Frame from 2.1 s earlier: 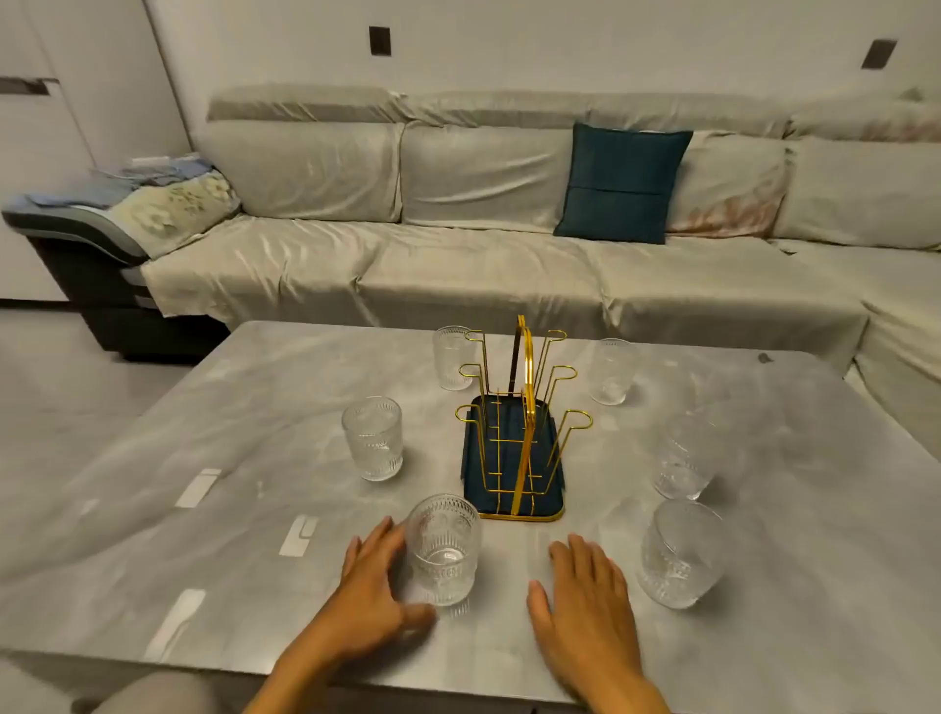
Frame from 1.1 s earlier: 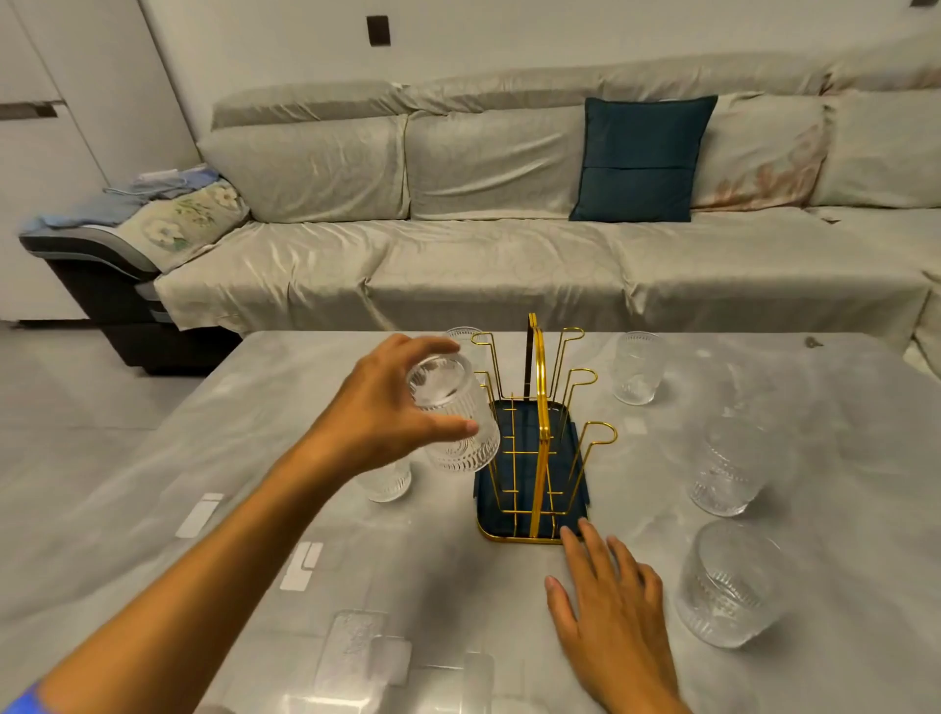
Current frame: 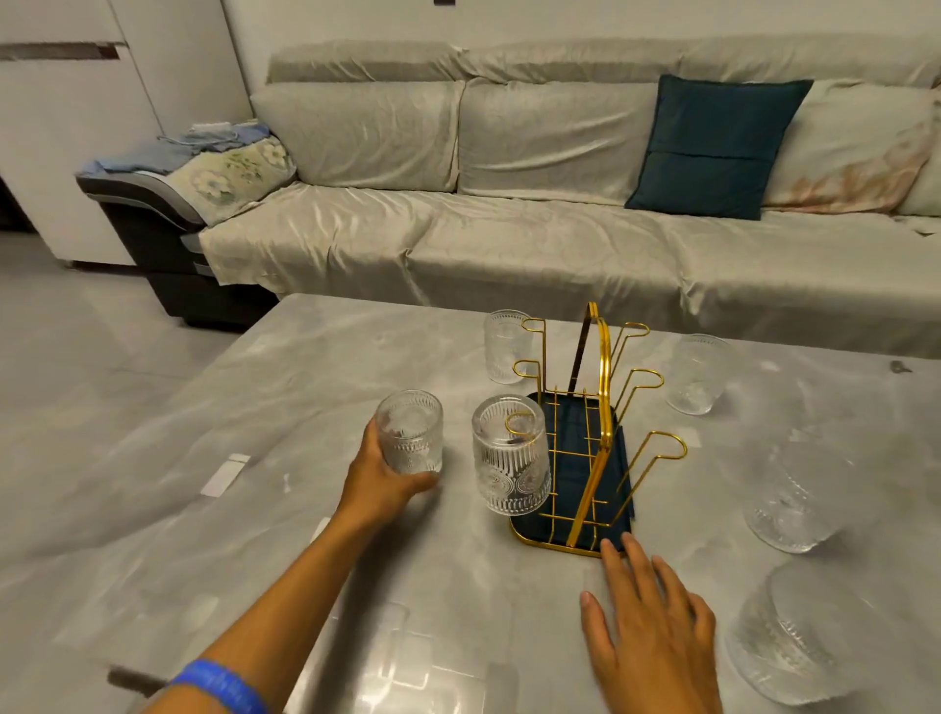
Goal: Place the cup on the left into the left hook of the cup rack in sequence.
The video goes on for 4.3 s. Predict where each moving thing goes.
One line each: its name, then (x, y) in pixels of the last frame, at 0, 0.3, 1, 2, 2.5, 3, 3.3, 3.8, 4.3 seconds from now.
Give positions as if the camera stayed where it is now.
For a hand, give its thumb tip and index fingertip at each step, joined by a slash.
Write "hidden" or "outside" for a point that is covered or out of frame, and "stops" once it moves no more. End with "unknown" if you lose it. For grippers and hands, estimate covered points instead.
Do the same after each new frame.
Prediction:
clear ribbed glass cup: (412, 433) (411, 384) (516, 346) (517, 387) stops
clear ribbed glass cup: (509, 346) (509, 346) hidden hidden (507, 335) (504, 302) (492, 261) (522, 303) (534, 342)
left hand: (438, 478)/(392, 413) (429, 427)/(391, 367) (527, 354)/(520, 287) (540, 347)/(525, 315) (496, 350)/(493, 342) (513, 317)/(473, 285) (513, 257)/(469, 211) (545, 308)/(518, 259) (549, 349)/(535, 305)
right hand: (575, 586)/(602, 525) (577, 588)/(603, 526) (576, 588)/(603, 522) (583, 599)/(607, 596) unknown

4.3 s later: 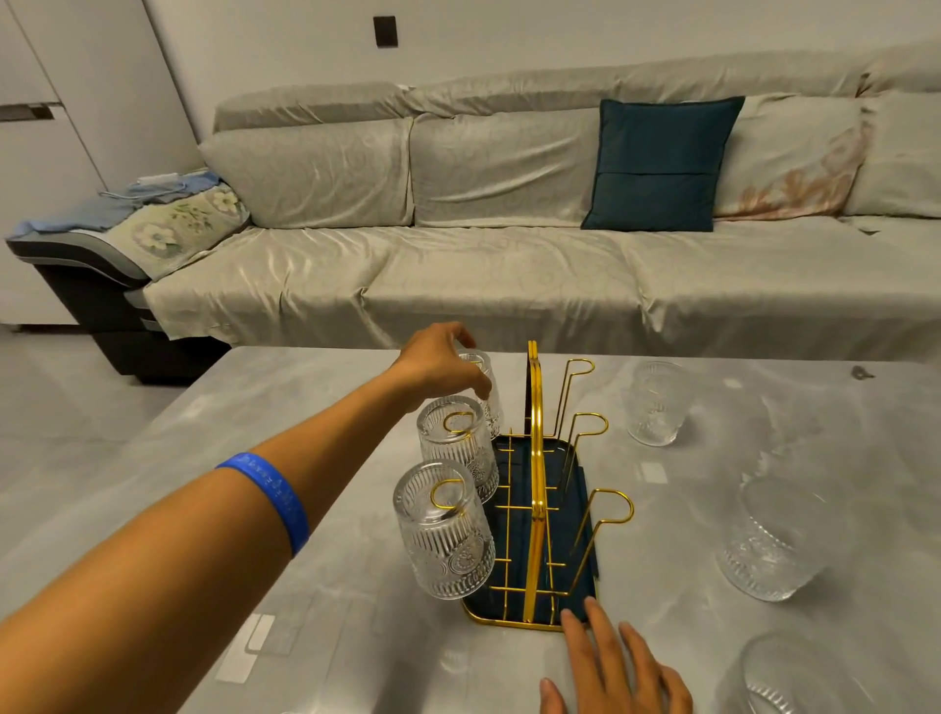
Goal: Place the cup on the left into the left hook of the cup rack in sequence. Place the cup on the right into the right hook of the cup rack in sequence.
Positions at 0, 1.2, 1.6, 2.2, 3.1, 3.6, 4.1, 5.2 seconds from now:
clear ribbed glass cup: (787, 680) (757, 687) (748, 444) (624, 516) (612, 542) stops
clear ribbed glass cup: (776, 537) (776, 537) (776, 537) (776, 537) (776, 537) (765, 529) (708, 381) (596, 442)
left hand: (490, 395)/(474, 348) (488, 706)/(458, 607) (489, 704)/(461, 607) stops
right hand: (541, 639)/(560, 638) outside/(795, 657) (774, 570)/(814, 400) (582, 523)/(632, 444) (757, 579)/(842, 548) (721, 560)/(782, 521) (688, 367)/(752, 313) (565, 445)/(595, 394)

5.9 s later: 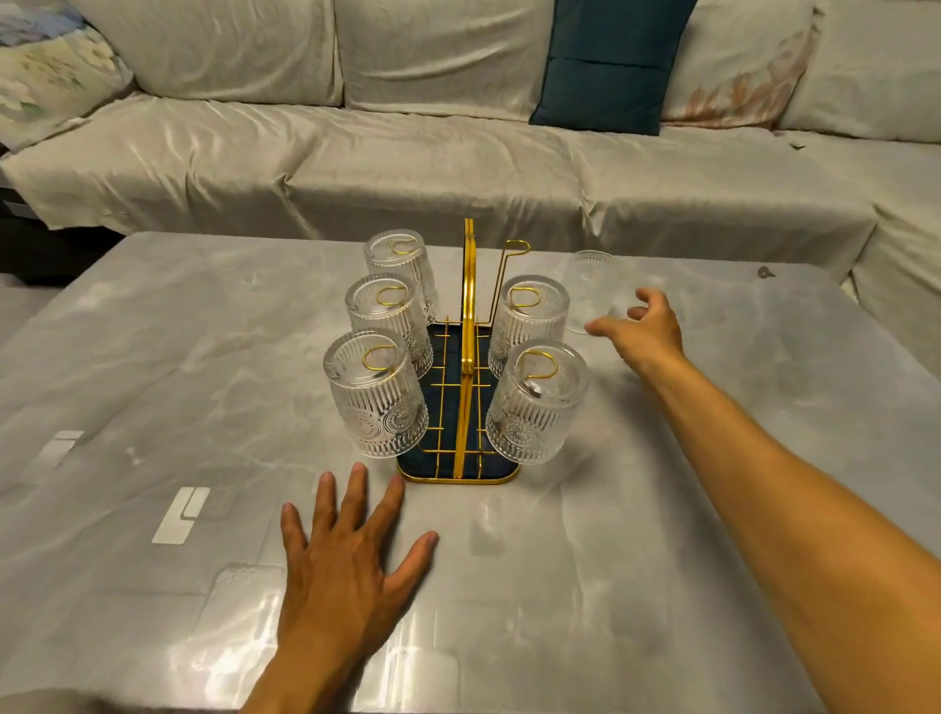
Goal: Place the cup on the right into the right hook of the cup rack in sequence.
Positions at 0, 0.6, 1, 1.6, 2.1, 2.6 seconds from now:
clear ribbed glass cup: (591, 290) (581, 291) (608, 263) (542, 176) (502, 217) (493, 246)
left hand: (429, 531)/(395, 463) (428, 530)/(398, 464) (429, 532)/(393, 462) (429, 530)/(385, 459) (434, 528)/(387, 456) (445, 527)/(411, 521)
right hand: (582, 321)/(631, 290) (558, 295)/(605, 280) (597, 272)/(627, 231) (530, 182)/(585, 131) (493, 249)/(525, 200) (487, 277)/(517, 227)

